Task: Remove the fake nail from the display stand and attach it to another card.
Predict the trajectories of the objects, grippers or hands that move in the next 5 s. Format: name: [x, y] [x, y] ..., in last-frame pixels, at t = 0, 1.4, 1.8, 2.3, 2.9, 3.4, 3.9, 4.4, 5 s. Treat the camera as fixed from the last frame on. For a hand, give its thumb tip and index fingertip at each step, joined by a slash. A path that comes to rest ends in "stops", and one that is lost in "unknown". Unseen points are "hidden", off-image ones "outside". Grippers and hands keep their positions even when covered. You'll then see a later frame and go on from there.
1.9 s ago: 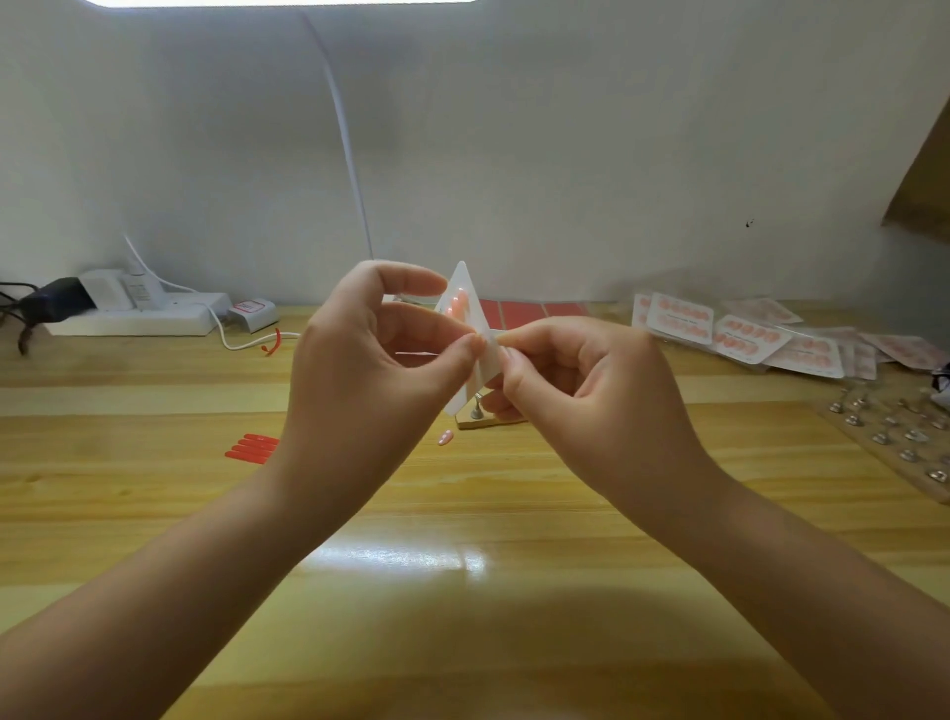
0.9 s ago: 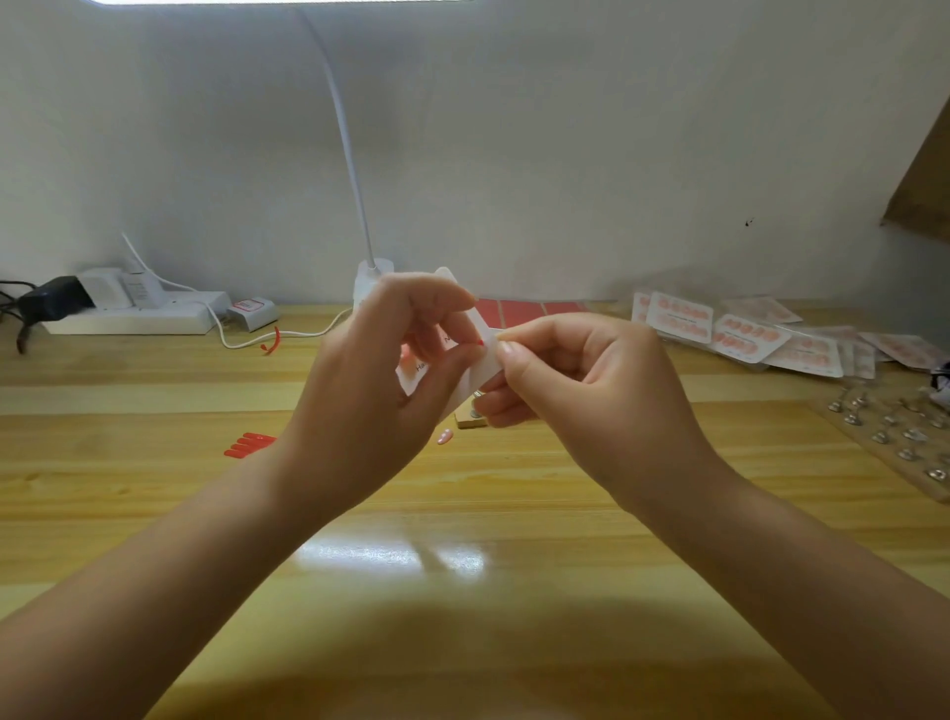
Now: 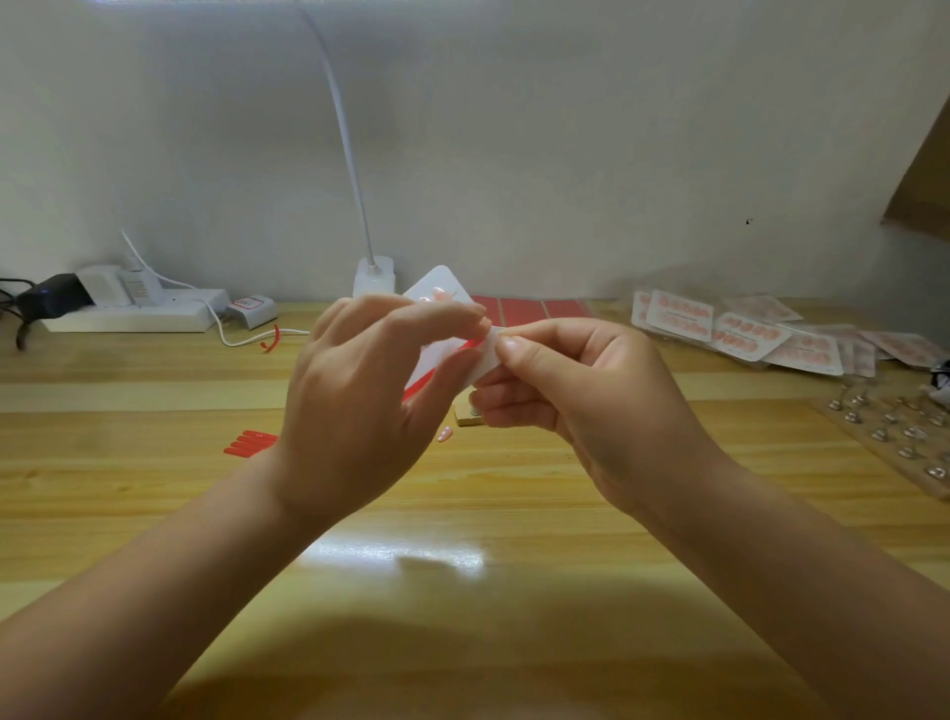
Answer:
white nail display card: [444, 336] [458, 440] [445, 470] [472, 496] [451, 478] [435, 464] [496, 474] [498, 481] [500, 481]
red tape backing strip: [439, 370] [336, 349] [425, 352] [649, 349] [685, 389] stops
left hand: [480, 338]/[467, 299] [341, 338]/[345, 309] [431, 334]/[434, 320] [623, 337]/[633, 322] [631, 350]/[633, 360] [483, 317]/[512, 314] [470, 410]/[465, 368] [439, 417]/[436, 397] [444, 429]/[454, 426]
right hand: [501, 346]/[484, 355] [505, 437]/[498, 424] [498, 453]/[481, 434] [497, 449]/[501, 454] [504, 461]/[502, 483] [483, 448]/[476, 427] [522, 499]/[539, 465] [507, 442]/[541, 443] [511, 516]/[509, 432]

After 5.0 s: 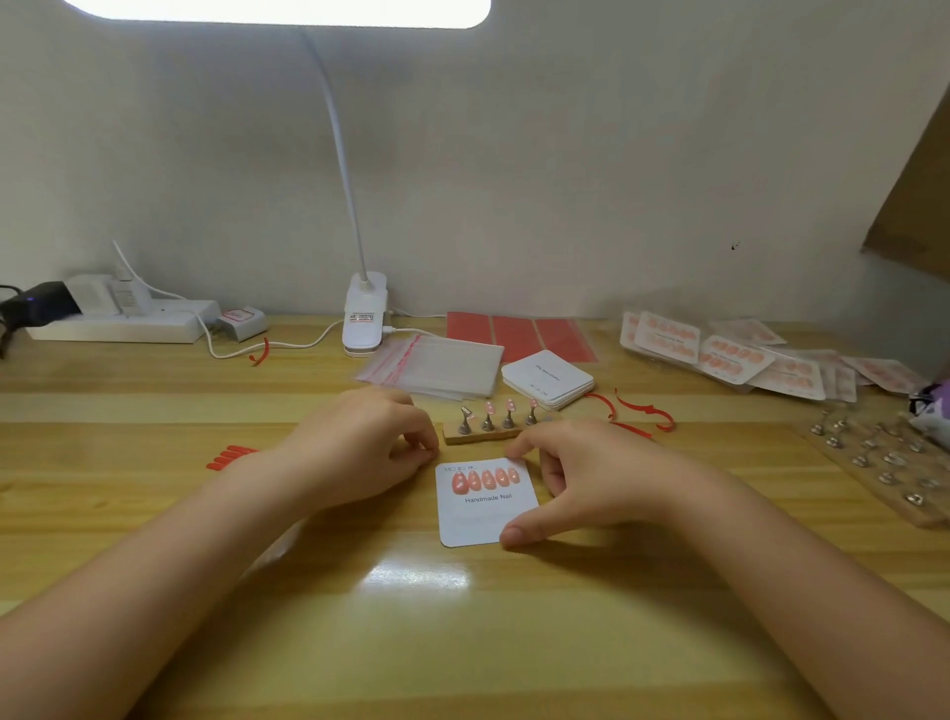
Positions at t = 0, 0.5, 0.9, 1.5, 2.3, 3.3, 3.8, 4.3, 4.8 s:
white nail display card: [487, 502] [497, 470] [499, 451] [520, 412] [515, 405] [513, 404] [515, 403] [514, 399] [507, 404]
large pink fake nail: [426, 449] [422, 448] hidden hidden [457, 417] [474, 416] [484, 421] [485, 422] hidden
left hand: [433, 447]/[443, 444] [404, 421]/[428, 416] [435, 439]/[422, 447] [429, 391]/[446, 404] [452, 407]/[458, 425] [468, 409]/[461, 408] [475, 417]/[467, 418] [461, 406]/[453, 376] [489, 431]/[490, 434]
right hand: [497, 538]/[497, 451] [505, 517]/[505, 419] [514, 491]/[523, 406] [515, 454]/[507, 406] [509, 432]/[487, 417] [483, 435]/[481, 410] [487, 431]/[481, 410] [485, 425]/[479, 407] [478, 449]/[474, 410]

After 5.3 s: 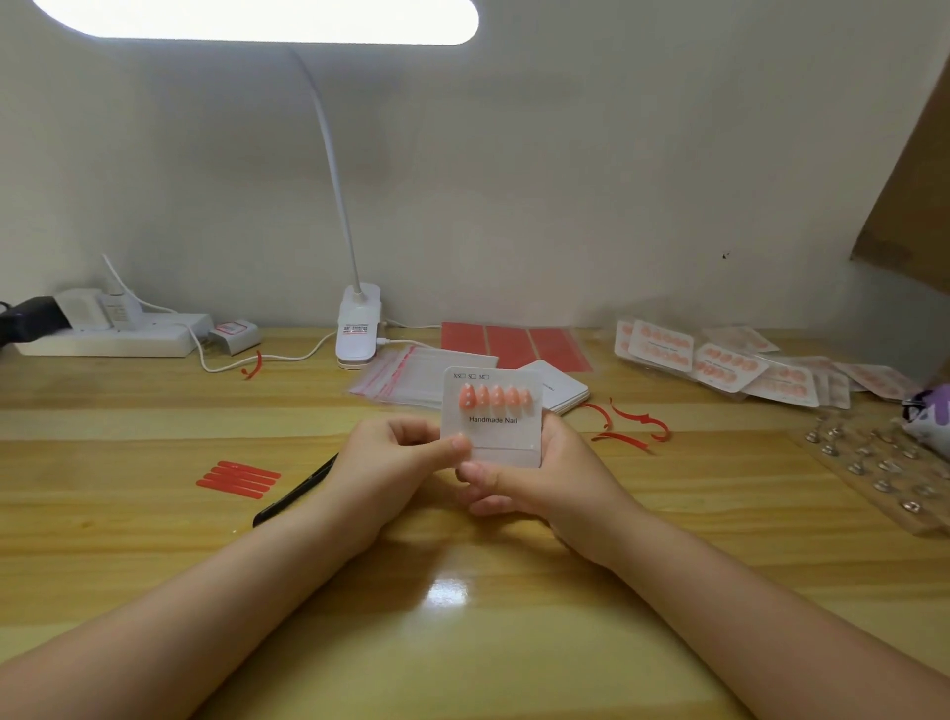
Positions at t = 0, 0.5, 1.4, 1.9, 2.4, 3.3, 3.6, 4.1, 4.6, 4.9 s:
white nail display card: [493, 417] [496, 485] [500, 519] stops
pink fake nail: hidden [484, 418] [499, 430] [503, 432] [477, 442] [465, 432] [474, 435] [478, 429] [470, 440] [467, 442]
small metal nail holder: hidden hidden [499, 440] [506, 443] [495, 443] [474, 443] [480, 438] [487, 432] [479, 442] [478, 442]
wooden nail display stand: hidden hidden [488, 457] [468, 453] stops
left hand: [475, 448]/[474, 457] [485, 485]/[431, 497] [483, 468]/[471, 415] [449, 437]/[450, 390] [479, 456]/[478, 414] [459, 419]/[447, 383] [456, 417]/[459, 391] [486, 435]/[492, 419] [467, 451]/[473, 433] [471, 447]/[480, 397]
right hand: [462, 470]/[477, 417] [486, 453]/[501, 437] [493, 442]/[493, 450] [502, 442]/[496, 447] [484, 450]/[476, 440] [481, 450]/[471, 443] [481, 449]/[471, 447] [483, 441]/[476, 440] [484, 450]/[475, 450] [483, 451]/[472, 447]

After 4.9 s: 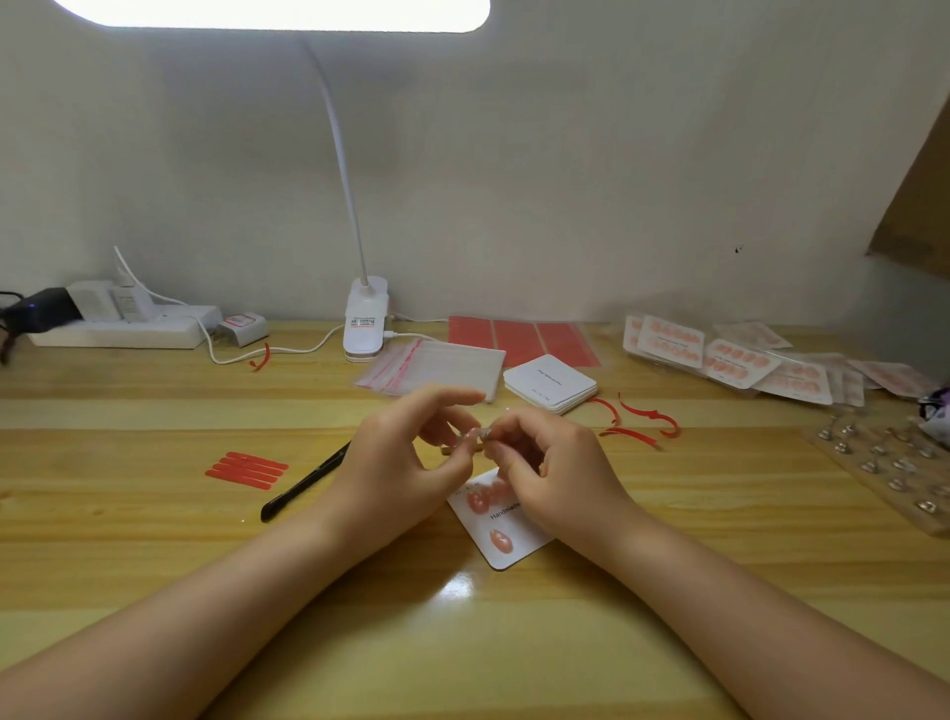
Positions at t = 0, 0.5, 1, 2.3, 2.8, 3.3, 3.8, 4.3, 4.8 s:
pink fake nail: [473, 435] hidden hidden hidden hidden [488, 441] [498, 434] [489, 431] [478, 434]
small metal nail holder: [485, 435] [507, 418] [501, 422] [506, 438] [504, 428] stops
wooden nail display stand: [476, 445] [476, 445] [476, 445] [493, 459] [506, 441] stops
left hand: [477, 440]/[488, 389] [450, 424]/[460, 374] [456, 420]/[446, 371] [481, 446]/[481, 388] [477, 441]/[477, 382] [500, 445]/[482, 396] [502, 445]/[486, 388] [499, 442]/[477, 370] [489, 441]/[468, 372]
right hand: [490, 444]/[479, 441] [507, 428]/[504, 434] [495, 427]/[500, 433] [499, 439]/[501, 447] [516, 448]/[515, 457] [477, 432]/[483, 461] [491, 405]/[492, 445] [499, 419]/[505, 441] [540, 546]/[521, 465]

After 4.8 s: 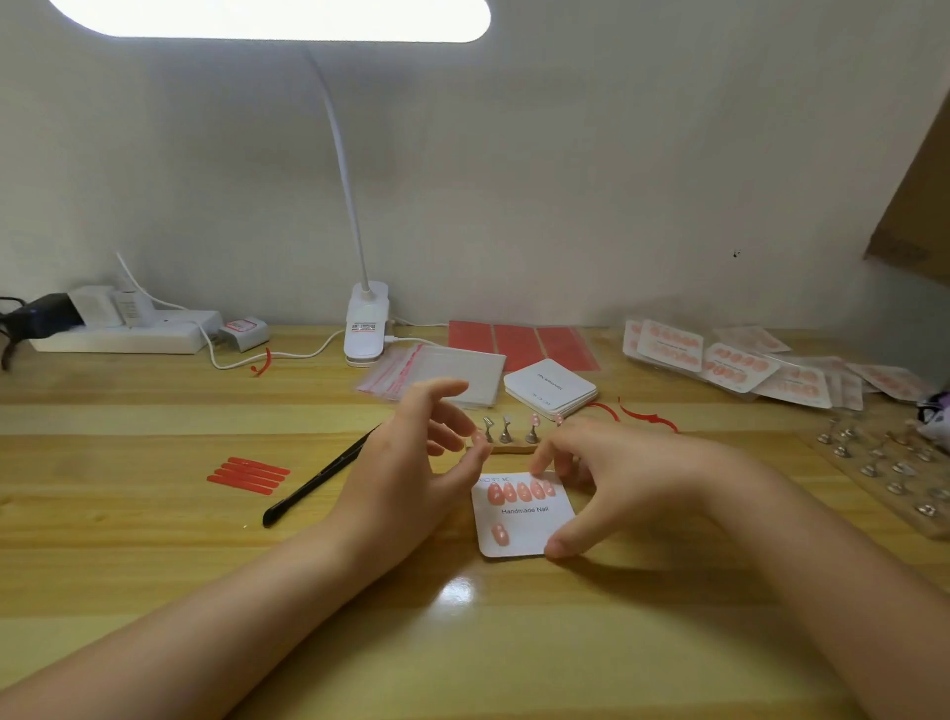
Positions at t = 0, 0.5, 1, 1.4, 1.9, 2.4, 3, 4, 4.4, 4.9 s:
white nail display card: [524, 514] [520, 489] [487, 407] [513, 379] [521, 356] [517, 358] [531, 349] [483, 373] [491, 496] [491, 496]
large pink fake nail: [500, 534] [492, 511] [462, 439] [480, 416] hidden hidden [491, 375] [464, 406] [460, 515] [460, 515]
pink fake nail: [479, 439] [490, 441] [453, 373] [470, 347] [489, 371] [495, 381] [513, 376] [482, 404] [478, 513] [478, 513]
left hand: [490, 446]/[469, 377] [497, 446]/[471, 375] [458, 381]/[436, 324] [472, 351]/[441, 281] [496, 375]/[475, 324] [499, 380]/[488, 329] [467, 375]/[446, 298] [465, 392]/[433, 333] [472, 466]/[456, 372] [496, 460]/[475, 380]
right hand: [541, 551]/[522, 470] [534, 535]/[525, 441] [485, 435]/[521, 339] [513, 400]/[494, 382] [516, 362]/[489, 357] [513, 363]/[494, 361] [527, 358]/[507, 354] [505, 375]/[490, 383] [535, 410]/[563, 459] [525, 421]/[540, 443]

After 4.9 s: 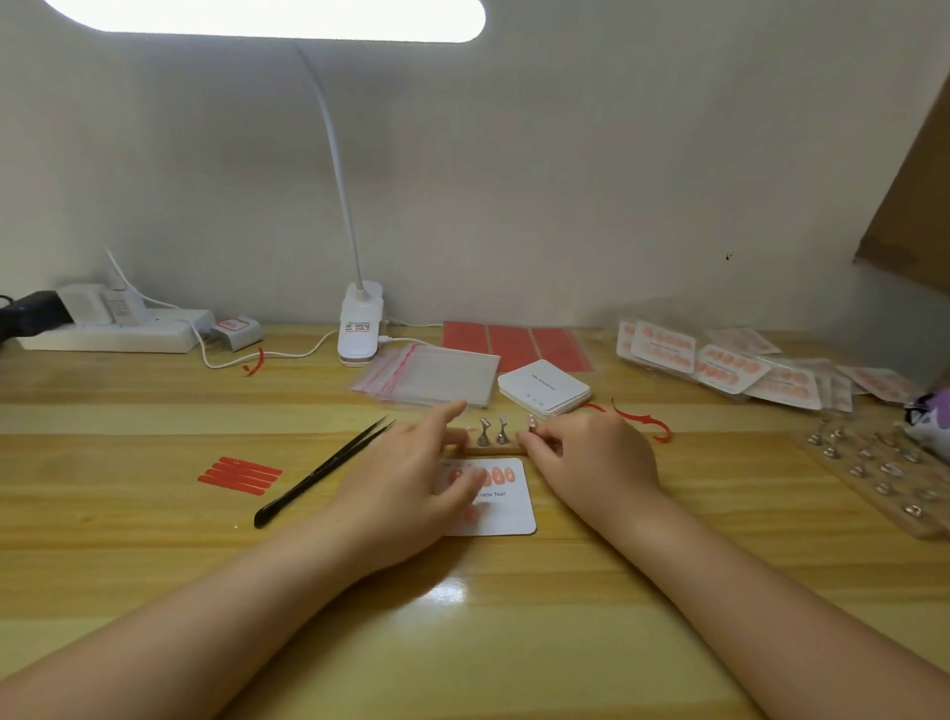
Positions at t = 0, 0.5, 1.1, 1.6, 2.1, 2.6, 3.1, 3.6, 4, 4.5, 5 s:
pink fake nail: [533, 422] [506, 423] [481, 432] [453, 418] [464, 427] [480, 443] [481, 437] [481, 435] [479, 430] [481, 435] [469, 426]
small metal nail holder: [531, 430] [508, 434] [487, 431] [529, 412] [529, 428] hidden hidden hidden hidden hidden hidden
left hand: [490, 461]/[469, 380] [478, 431]/[467, 366] [477, 436]/[472, 377] [459, 419]/[437, 362] [473, 431]/[449, 371] [491, 449]/[464, 386] [479, 438]/[460, 371] [480, 443]/[455, 370] [481, 440]/[454, 368] [485, 447]/[457, 366] [474, 435]/[459, 356]
right hand: [519, 422]/[535, 444] [509, 428]/[502, 428] [490, 445]/[482, 439] [522, 418]/[523, 428] [520, 428]/[532, 443] [475, 456]/[461, 443] [489, 445]/[479, 425] [482, 446]/[476, 421] [480, 447]/[472, 421] [480, 442]/[472, 420] [480, 452]/[454, 434]

